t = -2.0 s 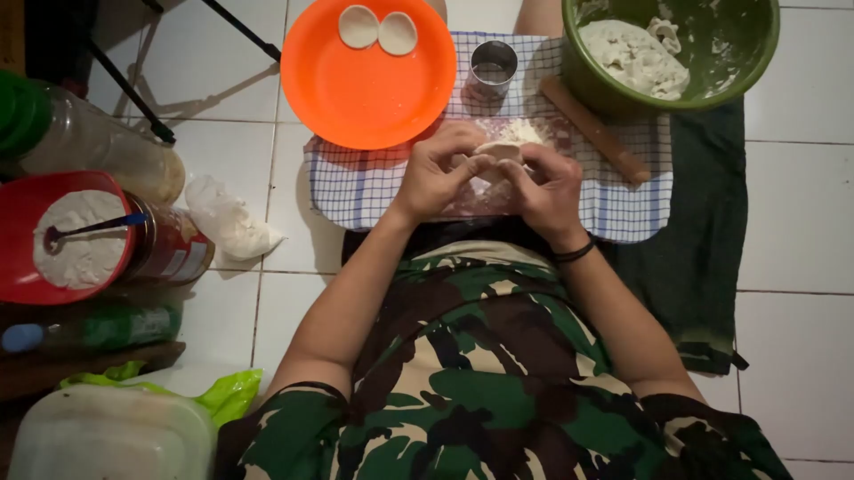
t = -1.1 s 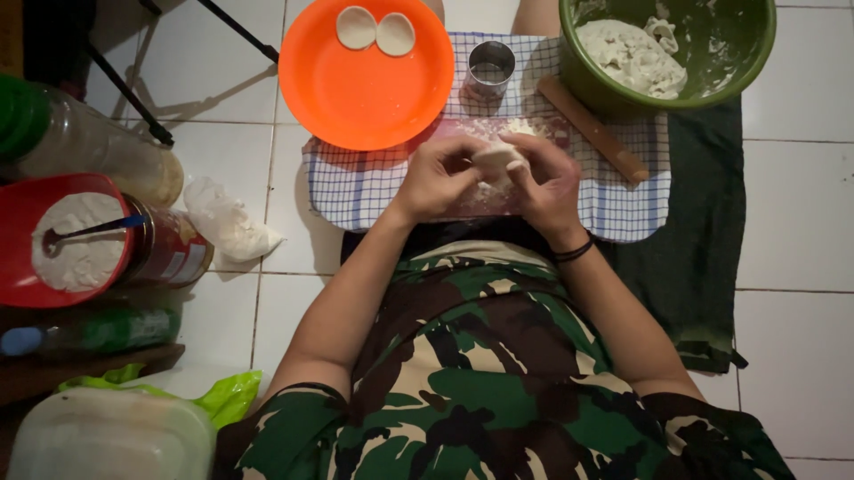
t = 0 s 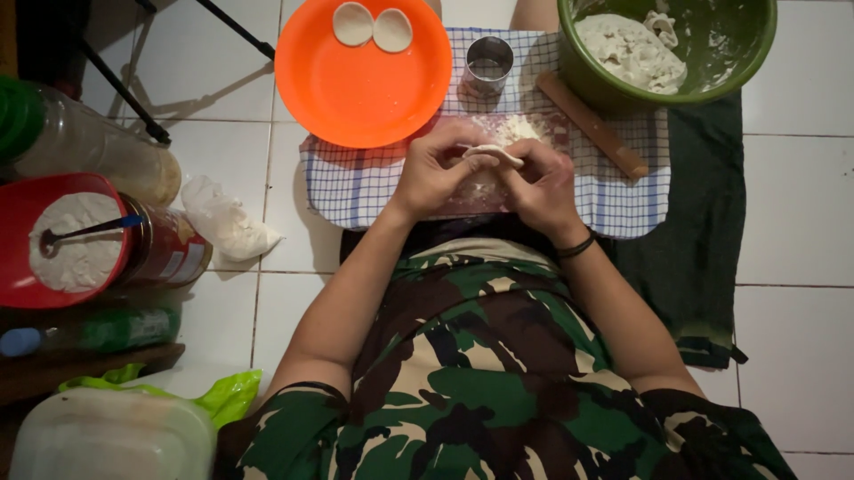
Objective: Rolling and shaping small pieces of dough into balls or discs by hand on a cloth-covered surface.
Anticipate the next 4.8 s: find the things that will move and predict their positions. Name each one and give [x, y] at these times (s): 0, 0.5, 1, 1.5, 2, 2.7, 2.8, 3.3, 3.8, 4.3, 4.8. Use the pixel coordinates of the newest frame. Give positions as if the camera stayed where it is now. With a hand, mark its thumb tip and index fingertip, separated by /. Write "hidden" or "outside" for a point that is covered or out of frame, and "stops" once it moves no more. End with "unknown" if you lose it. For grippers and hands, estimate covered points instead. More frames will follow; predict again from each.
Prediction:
flattened white dough disc: [492, 157] [484, 148] [483, 148] [481, 167] [498, 148] [493, 146] [493, 146] [490, 147] [486, 136] [487, 151] [501, 144]
left hand: [495, 158]/[493, 140] [480, 133]/[481, 129] [497, 156]/[492, 122] [486, 148]/[488, 136] [484, 146]/[480, 124] [483, 150]/[479, 142] [480, 146]/[474, 137] [489, 154]/[488, 124] [481, 140]/[477, 117] [482, 145]/[476, 144] [481, 140]/[486, 132]
right hand: [499, 158]/[498, 163] [481, 168]/[489, 153] [490, 156]/[500, 157] [489, 157]/[492, 157] [502, 143]/[504, 133] [480, 161]/[494, 127] [477, 159]/[489, 131] [483, 163]/[494, 124] [492, 148]/[500, 136] [489, 154]/[496, 138] [504, 145]/[505, 123]

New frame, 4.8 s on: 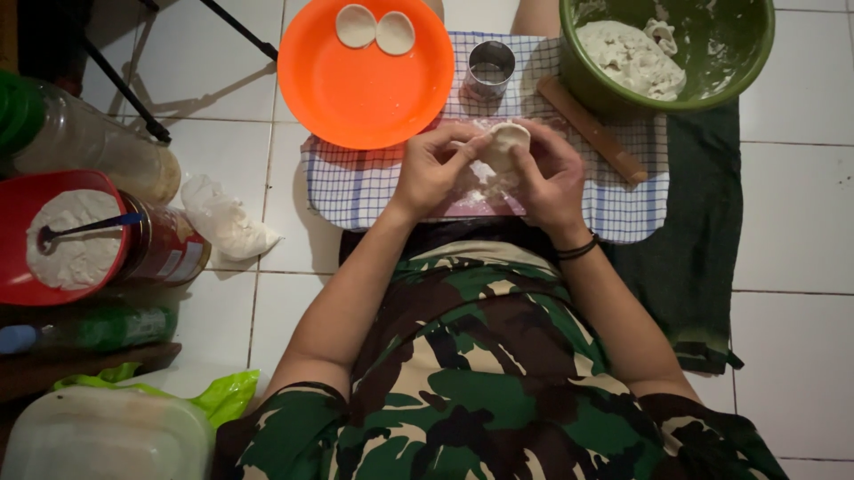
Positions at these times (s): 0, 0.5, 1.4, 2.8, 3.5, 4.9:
flattened white dough disc: [504, 144] [507, 150] [498, 146] [492, 149] [487, 164] [503, 147]
left hand: [484, 140]/[489, 132] [495, 158]/[497, 137] [490, 151]/[487, 121] [489, 148]/[493, 141] [489, 153]/[485, 148] [495, 161]/[494, 134]
right hand: [507, 145]/[510, 123] [509, 143]/[508, 125] [494, 155]/[504, 132] [489, 164]/[494, 130] [486, 174]/[491, 156] [500, 153]/[510, 144]

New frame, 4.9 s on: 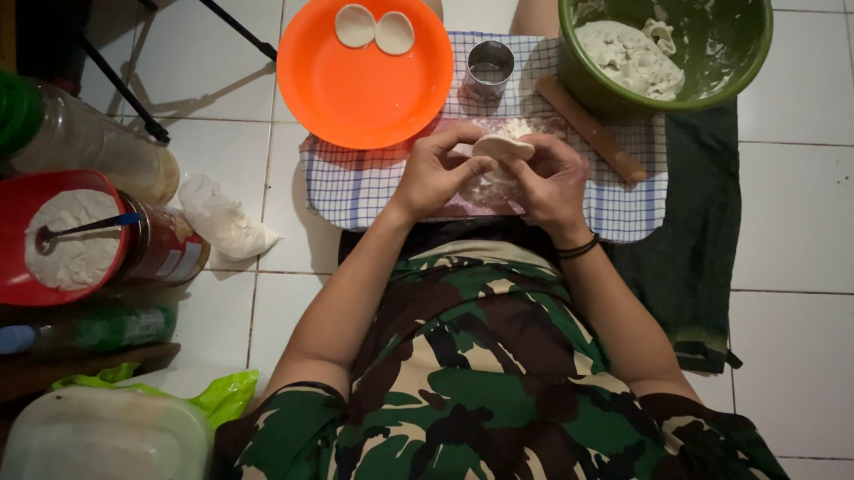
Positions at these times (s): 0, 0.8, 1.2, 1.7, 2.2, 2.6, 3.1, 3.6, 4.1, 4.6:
flattened white dough disc: [503, 148] [506, 139] [496, 156] [493, 163] [487, 156] [486, 153] [488, 171] [489, 152] [490, 161] [489, 170]
left hand: [495, 162]/[494, 135] [499, 162]/[493, 131] [487, 151]/[489, 137] [495, 162]/[491, 145] [492, 149]/[487, 115] [494, 155]/[486, 130] [492, 155]/[483, 143] [487, 146]/[483, 110] [498, 159]/[494, 130] [494, 156]/[497, 141]
right hand: [500, 154]/[510, 145] [504, 154]/[517, 130] [505, 160]/[523, 107] [492, 164]/[499, 160] [500, 151]/[499, 144] [507, 148]/[508, 144] [498, 157]/[495, 155] [504, 150]/[503, 146] [493, 160]/[499, 159] [501, 160]/[500, 147]

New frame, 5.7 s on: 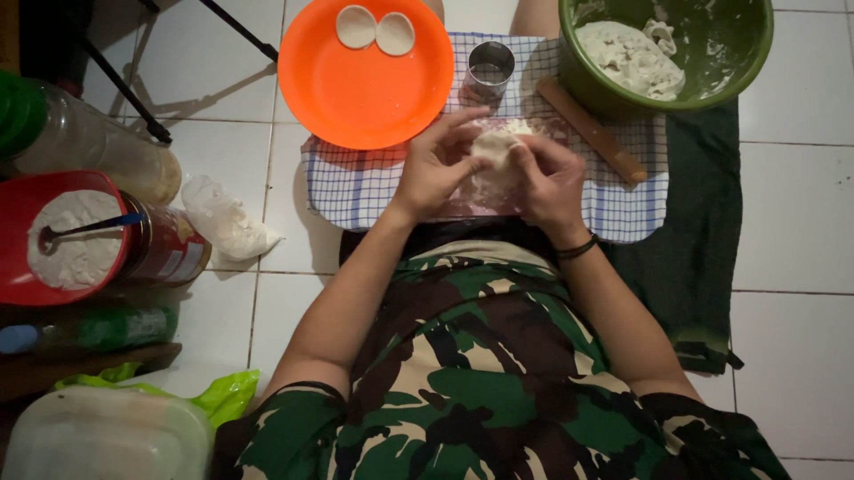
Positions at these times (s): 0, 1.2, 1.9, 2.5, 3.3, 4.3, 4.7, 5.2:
flattened white dough disc: [495, 152] [491, 163] [496, 156] [483, 150] [481, 149] [481, 148] [484, 150] [475, 141]
left hand: [502, 162]/[489, 103] [490, 153]/[493, 141] [487, 139]/[490, 133] [470, 128]/[476, 121] [473, 128]/[478, 121] [474, 128]/[477, 121] [477, 127]/[483, 122] [461, 119]/[467, 112]
right hand: [512, 145]/[507, 140] [485, 162]/[490, 128] [500, 162]/[506, 128] [522, 141]/[518, 137] [508, 150]/[516, 150] [506, 146]/[515, 150] [503, 141]/[509, 139] [508, 136]/[505, 143]

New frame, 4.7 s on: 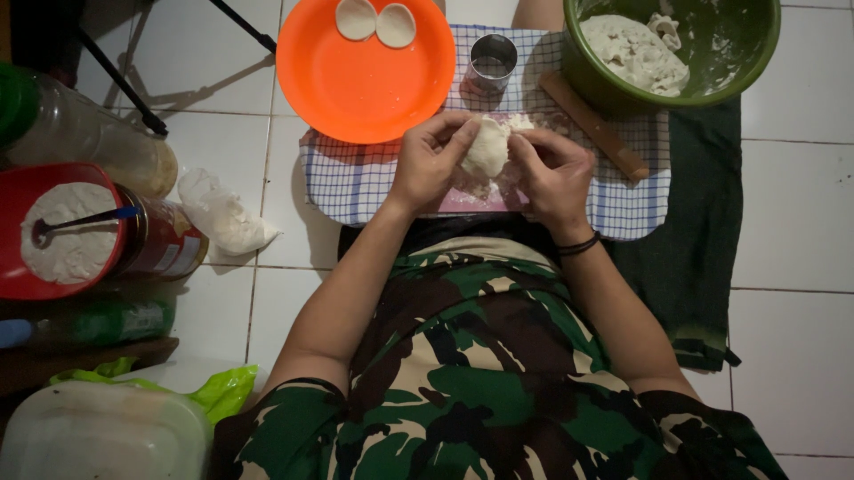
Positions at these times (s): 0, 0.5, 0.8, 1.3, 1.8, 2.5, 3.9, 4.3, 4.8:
flattened white dough disc: [487, 147] [478, 137] [465, 127] stops
left hand: [481, 124]/[487, 118] [464, 115]/[470, 108] [452, 107]/[457, 99] [452, 105]/[457, 100] [447, 106]/[452, 100] [448, 107]/[453, 100] [446, 112]/[453, 103] [448, 113]/[456, 104] [452, 114]/[458, 102]
right hand: [506, 138]/[512, 136] [511, 133]/[508, 140] [505, 132]/[513, 134] [508, 124]/[505, 129] [507, 132]/[499, 132] [497, 139]/[500, 134] [501, 147]/[517, 82] [479, 166]/[516, 98] [478, 95]/[499, 24]

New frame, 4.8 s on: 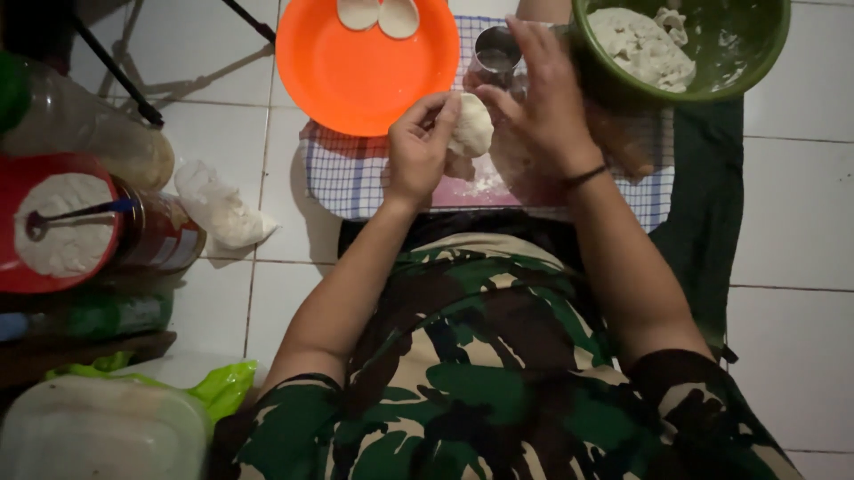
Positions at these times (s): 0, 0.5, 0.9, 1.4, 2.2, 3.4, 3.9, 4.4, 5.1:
flattened white dough disc: [471, 125] [471, 142] [457, 144] [459, 147] [453, 138] [454, 133] [451, 137] [463, 142] [460, 145]
round metal dough cutter: [495, 57] [536, 134] [543, 169] [532, 162] [516, 149] [531, 151] [532, 157] [518, 146] [509, 134]
left hand: [456, 110]/[462, 98] [459, 133]/[461, 111] [455, 133]/[458, 107] [457, 134]/[457, 109] [446, 127]/[446, 106] [448, 124]/[447, 100] [447, 127]/[447, 104] [460, 138]/[460, 109] [462, 140]/[460, 110]
right hand: [481, 91]/[505, 20] [530, 164]/[524, 108] [546, 205]/[539, 183] [525, 201]/[523, 181] [515, 191]/[507, 170] [522, 188]/[529, 174] [530, 189]/[528, 167] [521, 186]/[525, 172] [512, 160]/[525, 162]

